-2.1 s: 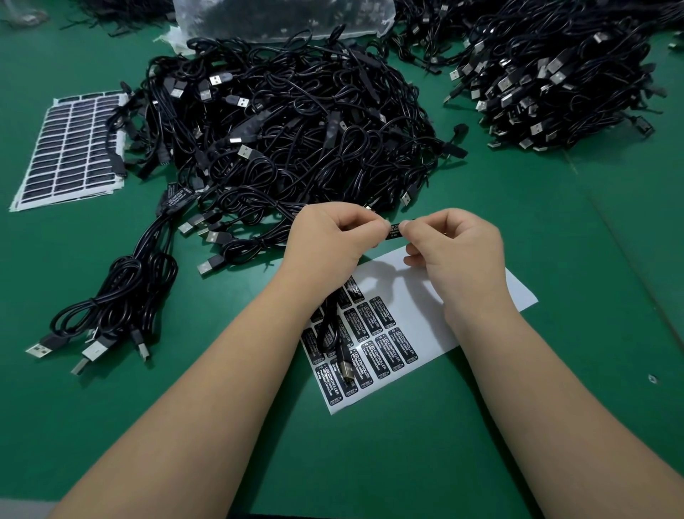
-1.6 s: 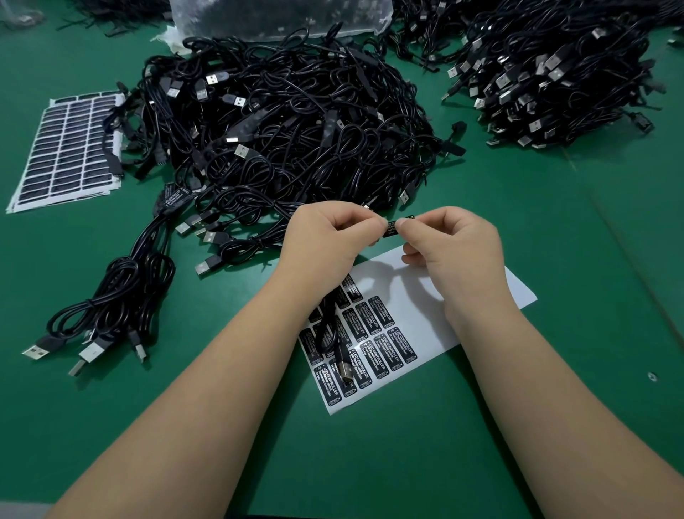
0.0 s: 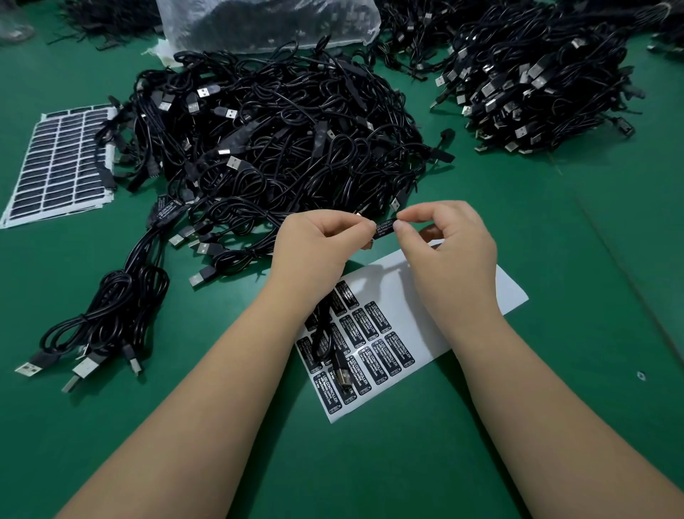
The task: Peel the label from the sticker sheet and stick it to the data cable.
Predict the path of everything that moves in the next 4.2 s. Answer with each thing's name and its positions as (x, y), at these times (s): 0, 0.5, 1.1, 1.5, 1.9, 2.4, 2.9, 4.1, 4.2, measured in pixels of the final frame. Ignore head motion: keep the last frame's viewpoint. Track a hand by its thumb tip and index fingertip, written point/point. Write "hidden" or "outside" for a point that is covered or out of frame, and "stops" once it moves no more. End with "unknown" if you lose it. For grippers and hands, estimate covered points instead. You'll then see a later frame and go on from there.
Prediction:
left hand: (372, 220)/(379, 231) (371, 223)/(380, 228) (367, 222)/(376, 226) (372, 227)/(381, 236) (373, 233)/(386, 240) (374, 235)/(387, 241) (369, 234)/(383, 240) (367, 230)/(383, 236) (366, 226)/(379, 229)
right hand: (396, 218)/(395, 217) (394, 221)/(389, 209) (386, 224)/(390, 219) (391, 222)/(410, 197) (393, 227)/(415, 199) (392, 229)/(411, 202) (389, 224)/(409, 202) (386, 222)/(409, 216) (398, 216)/(401, 220)

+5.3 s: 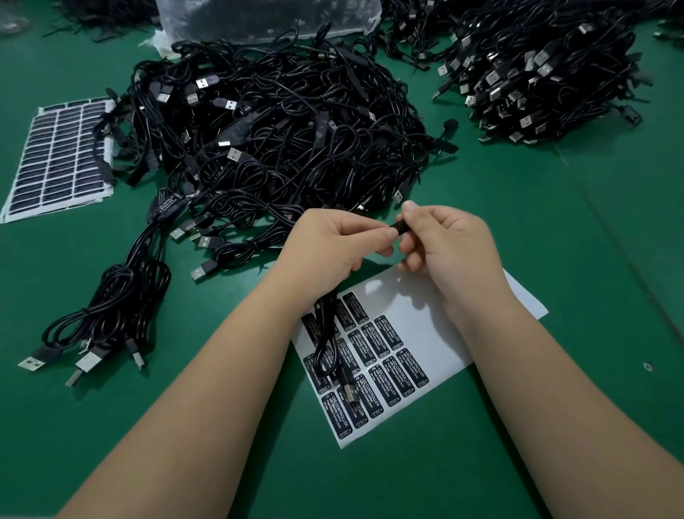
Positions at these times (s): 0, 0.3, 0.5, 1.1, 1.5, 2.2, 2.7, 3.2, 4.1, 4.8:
black USB cable: (327, 307) (325, 306) (325, 304) (326, 313) (332, 313) (334, 309) (329, 275) (141, 296) (149, 279) (149, 279)
small black label: (400, 228) (393, 227) (392, 223) (400, 226) (411, 223) (383, 186) (358, 155) (167, 202) stops
left hand: (393, 227)/(399, 233) (382, 222)/(395, 240) (377, 231)/(398, 233) (400, 230)/(403, 212) (399, 234)/(403, 211) (399, 227)/(395, 227) (341, 196)/(342, 234) (157, 217)/(147, 207) (327, 143)/(304, 153) (364, 66)/(355, 47)
right hand: (402, 202)/(391, 222) (388, 216)/(384, 213) (395, 216)/(383, 210) (406, 203)/(402, 201) (427, 199)/(415, 194) (389, 209)/(388, 217) (446, 187)/(423, 192) (425, 195)/(410, 203) (413, 205)/(401, 211) (404, 206)/(396, 205)

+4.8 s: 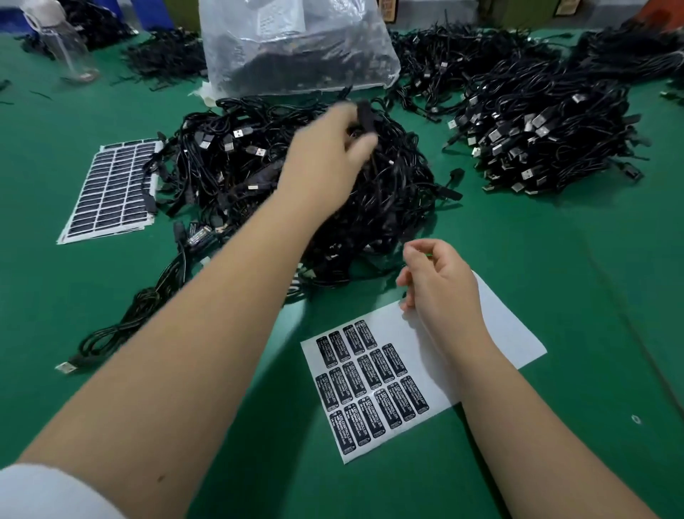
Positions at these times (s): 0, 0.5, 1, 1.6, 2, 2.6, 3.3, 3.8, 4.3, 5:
black USB cable: (358, 144) (373, 246) (373, 273) (351, 264) (346, 253) (364, 263) (327, 263) (387, 333) (292, 335) (299, 328)
white sticker sheet with black labels: (413, 358) (413, 358) (413, 358) (413, 358) (413, 358) (413, 358) (413, 358) (411, 365) (374, 314) (370, 298)
small black label: (394, 360) (394, 360) (394, 360) (394, 360) (394, 360) (394, 360) (394, 360) (386, 334) (378, 307) (369, 286)
left hand: (374, 131)/(368, 114) (376, 240)/(366, 225) (365, 219)/(354, 231) (357, 285)/(337, 288) (337, 252)/(352, 256) (307, 194)/(344, 198) (368, 294)/(357, 285) (403, 349)/(377, 304) (372, 293)/(376, 291) (357, 252)/(365, 267)
right hand: (406, 249)/(398, 248) (405, 262)/(405, 226) (357, 285)/(354, 249) (373, 280)/(372, 255) (380, 263)/(388, 233) (378, 270)/(359, 288) (403, 261)/(391, 260) (433, 251)/(424, 246) (437, 237)/(428, 233) (376, 277)/(372, 263)

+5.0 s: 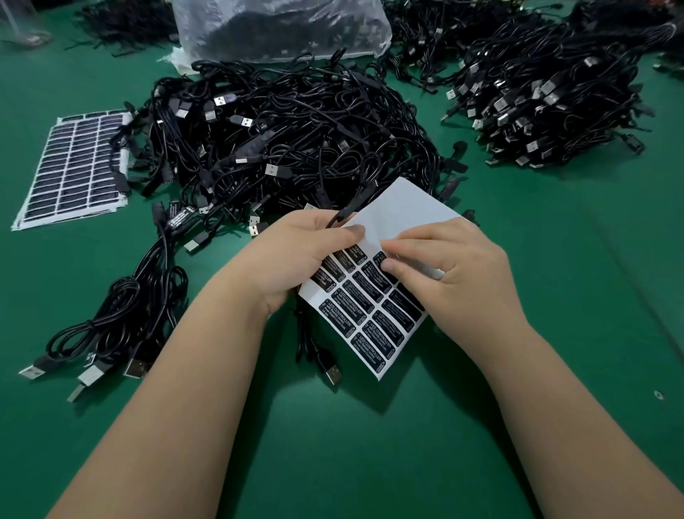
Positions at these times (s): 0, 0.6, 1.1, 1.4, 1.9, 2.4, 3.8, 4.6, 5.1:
black USB cable: (302, 316) (304, 317) (303, 324) (280, 337) (286, 316) (288, 327) (366, 267) (357, 248) (367, 258)
white sticker sheet with black labels: (387, 280) (391, 279) (385, 288) (429, 322) stops
small black label: (386, 266) (391, 266) (417, 264) (442, 238) (455, 229) (436, 216) (397, 247) (411, 244) (408, 243)
left hand: (364, 231)/(373, 247) (366, 233)/(385, 242) (371, 251)/(387, 241) (384, 257)/(368, 269) (363, 243)/(371, 221) (379, 245)/(390, 249) (394, 275)/(380, 286) (393, 261)/(405, 236) (400, 275)/(399, 249)
right hand: (386, 257)/(381, 242) (389, 259)/(382, 248) (410, 256)/(401, 261) (428, 233)/(434, 230) (442, 222)/(448, 207) (431, 225)/(430, 196) (400, 253)/(400, 219) (408, 239)/(420, 208) (405, 241)/(410, 217)

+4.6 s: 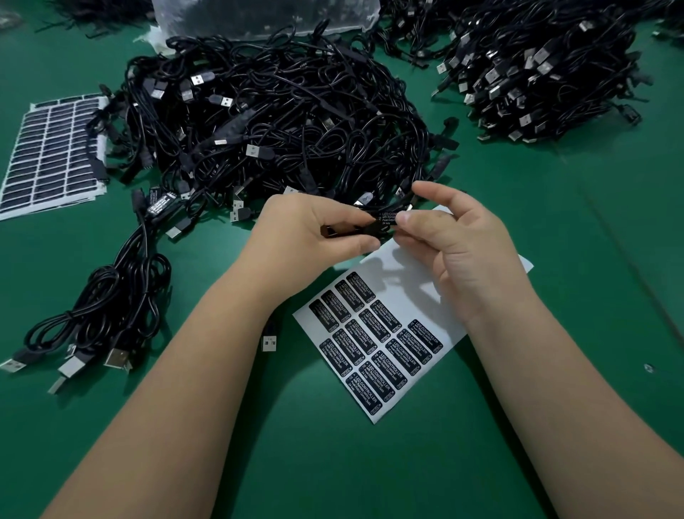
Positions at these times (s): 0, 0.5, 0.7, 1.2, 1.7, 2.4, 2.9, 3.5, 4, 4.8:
black USB cable: (342, 229) (353, 239) (348, 232) (345, 231) (346, 232) (348, 235) (351, 237) (291, 324) (299, 337) (311, 325)
small black label: (391, 219) (387, 218) (390, 219) (386, 229) (387, 229) (386, 232) (387, 231) (386, 233) (382, 230) (390, 207)
left hand: (380, 241)/(390, 215) (387, 255)/(384, 229) (381, 243)/(389, 217) (378, 239)/(384, 223) (384, 240)/(384, 214) (385, 241)/(386, 218) (385, 237)/(384, 223) (378, 231)/(390, 224) (374, 225)/(381, 231) (372, 211)/(381, 220)
right hand: (394, 218)/(407, 185) (392, 220)/(397, 196) (395, 222)/(399, 196) (387, 226)/(404, 198) (389, 227)/(409, 200) (390, 230)/(406, 199) (389, 226)/(408, 197) (388, 226)/(405, 197) (384, 215)/(399, 186) (419, 189)/(422, 164)

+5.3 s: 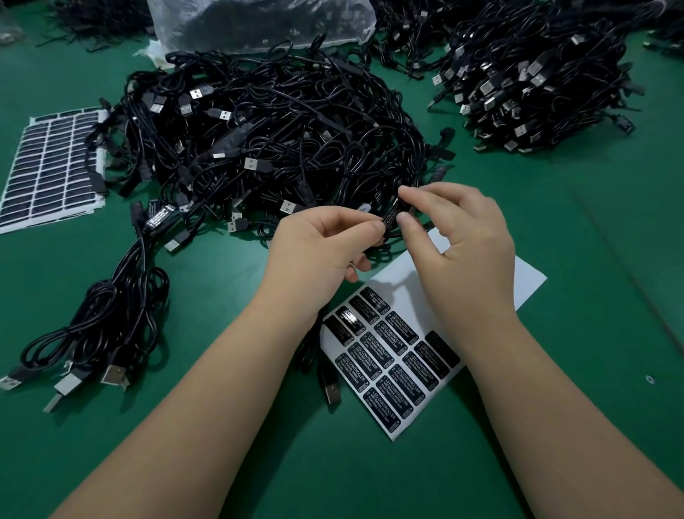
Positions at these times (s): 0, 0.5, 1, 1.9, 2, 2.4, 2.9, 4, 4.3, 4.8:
black USB cable: (313, 334) (313, 341) (319, 336) (324, 313) (324, 312) (319, 313) (317, 311) (325, 337) stops
small black label: (390, 219) (380, 214) (393, 226) (394, 237) (394, 237) (394, 242) stops
left hand: (378, 226)/(384, 226) (364, 220)/(371, 222) (383, 231)/(391, 230) (380, 249)/(395, 240) (380, 250)/(397, 241) (379, 254)/(395, 247) (380, 248)/(390, 254) (378, 241)/(389, 260) (384, 238)/(397, 250) (382, 240)/(396, 251)
right hand: (405, 211)/(403, 184) (387, 224)/(381, 223) (398, 212)/(415, 192) (399, 220)/(411, 187) (397, 222)/(408, 188) (397, 225)/(404, 191) (395, 229)/(402, 200) stops

